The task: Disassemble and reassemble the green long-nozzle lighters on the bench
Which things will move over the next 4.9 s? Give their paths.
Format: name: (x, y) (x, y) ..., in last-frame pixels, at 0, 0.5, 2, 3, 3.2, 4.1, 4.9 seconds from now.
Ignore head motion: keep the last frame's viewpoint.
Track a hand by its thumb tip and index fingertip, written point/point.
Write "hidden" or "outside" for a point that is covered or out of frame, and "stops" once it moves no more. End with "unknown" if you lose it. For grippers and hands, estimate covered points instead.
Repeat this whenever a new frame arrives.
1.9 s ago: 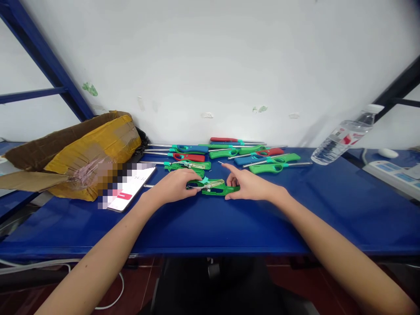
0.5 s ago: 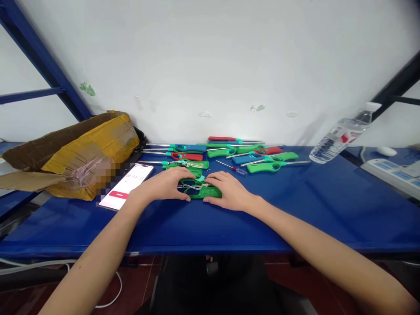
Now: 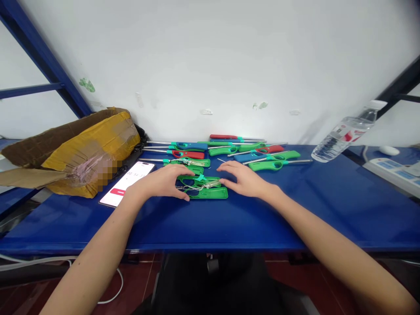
green lighter casing half: (206, 194) (206, 194) (190, 152) (213, 189) (216, 202) (207, 196) (205, 193)
small screwdriver with red and blue handle: (223, 162) (223, 162) (223, 162) (223, 162) (223, 162) (223, 162) (232, 165)
left hand: (190, 199)/(196, 177) (202, 200)/(202, 190) (188, 156)/(185, 158) (203, 190)/(202, 192) (207, 202)/(207, 206) (195, 181)/(195, 176) (195, 174)/(194, 170)
right hand: (221, 181)/(216, 172) (254, 146)/(251, 147) (215, 189)/(208, 184) (217, 191)/(211, 177) (223, 191)/(217, 178) (226, 207)/(224, 196) (236, 166)/(233, 162)

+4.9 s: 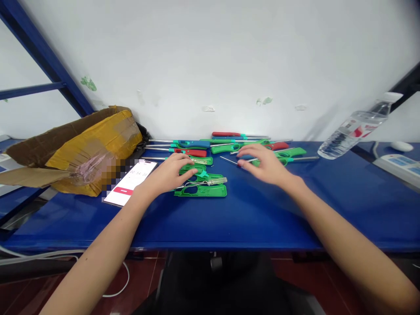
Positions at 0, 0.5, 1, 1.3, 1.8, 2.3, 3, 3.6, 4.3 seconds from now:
green lighter casing half: (202, 192) (202, 192) (202, 192) (202, 192) (212, 183) (212, 183) (204, 196) stops
left hand: (197, 172)/(196, 168) (205, 192)/(205, 176) (201, 201)/(200, 182) (200, 202)/(199, 193) (205, 185)/(205, 188) (204, 174)/(204, 180) (206, 188)/(205, 177) (202, 182)/(206, 169) (202, 187)/(204, 175)
right hand: (239, 163)/(236, 160) (243, 167)/(244, 167) (245, 161)/(246, 162) (242, 169)/(242, 167) (229, 176)/(225, 178) (227, 180)/(226, 184) (226, 182)/(220, 180) (222, 184)/(213, 180) (222, 179)/(212, 177)

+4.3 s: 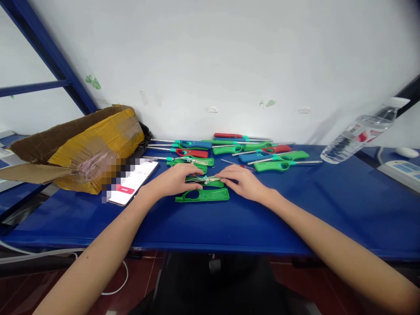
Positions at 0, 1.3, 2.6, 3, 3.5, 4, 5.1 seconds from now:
green lighter casing half: hidden hidden (198, 168) (194, 168) (194, 167) (188, 151) (202, 163)
left hand: (203, 188)/(206, 176) (201, 173)/(204, 176) (202, 183)/(203, 178) (189, 170)/(190, 162) (186, 168)/(191, 168) (177, 153)/(180, 152) (203, 204)/(209, 182)
right hand: (224, 180)/(214, 178) (222, 173)/(216, 174) (223, 188)/(216, 183) (216, 168)/(211, 163) (208, 161)/(205, 161) (209, 155)/(206, 155) (226, 172)/(216, 170)

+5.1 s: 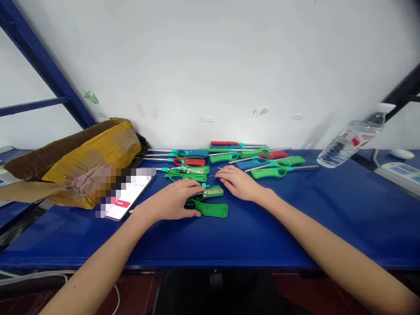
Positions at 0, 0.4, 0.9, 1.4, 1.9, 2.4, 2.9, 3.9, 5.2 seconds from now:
opened green lighter with exposed mechanism: (207, 192) (204, 191) (203, 190) (201, 186) (206, 187) (212, 189) (208, 188) (200, 186) (214, 188)
green lighter casing half: (206, 209) (200, 212) (201, 211) (198, 202) (204, 201) (204, 201) (202, 202) (191, 204) (200, 197)
small screwdriver with red and blue handle: (223, 169) (223, 169) (223, 169) (223, 169) (223, 169) (223, 169) (223, 169) (223, 169) (236, 173)
left hand: (200, 216)/(206, 193) (190, 197)/(196, 188) (183, 194)/(187, 194) (185, 187)/(190, 186) (198, 193)/(199, 184) (204, 202)/(208, 187) (200, 188)/(199, 175) (151, 177)/(140, 166) (210, 213)/(215, 188)
right hand: (223, 181)/(213, 179) (217, 199)/(210, 193) (217, 202)/(210, 195) (213, 196)/(211, 191) (220, 188)/(218, 186) (228, 180)/(223, 178) (224, 207)/(214, 186) (213, 207)/(208, 194) (239, 176)/(239, 176)

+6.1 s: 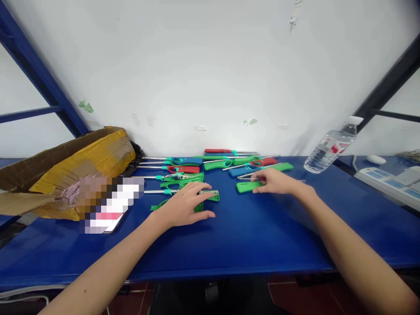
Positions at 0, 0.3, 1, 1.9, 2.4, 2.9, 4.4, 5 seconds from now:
small screwdriver with red and blue handle: (252, 179) (246, 196) (245, 227) (252, 172) (251, 171) (243, 170) (268, 159) (274, 164)
green long-nozzle lighter: (255, 186) (243, 196) (234, 200) (246, 182) (244, 199) (250, 202) (248, 197) (253, 200)
left hand: (214, 216)/(217, 197) (211, 207)/(213, 194) (208, 191)/(214, 170) (223, 186)/(225, 173) (219, 193)/(223, 180) (224, 195)/(225, 180) (234, 196)/(233, 183) (238, 196)/(239, 185)
right hand: (255, 188)/(255, 182) (249, 201)/(248, 201) (236, 195)/(220, 199) (247, 169)/(241, 171) (245, 163)/(240, 166) (237, 165)/(234, 169) (273, 144)/(268, 154) (278, 148)/(269, 160)

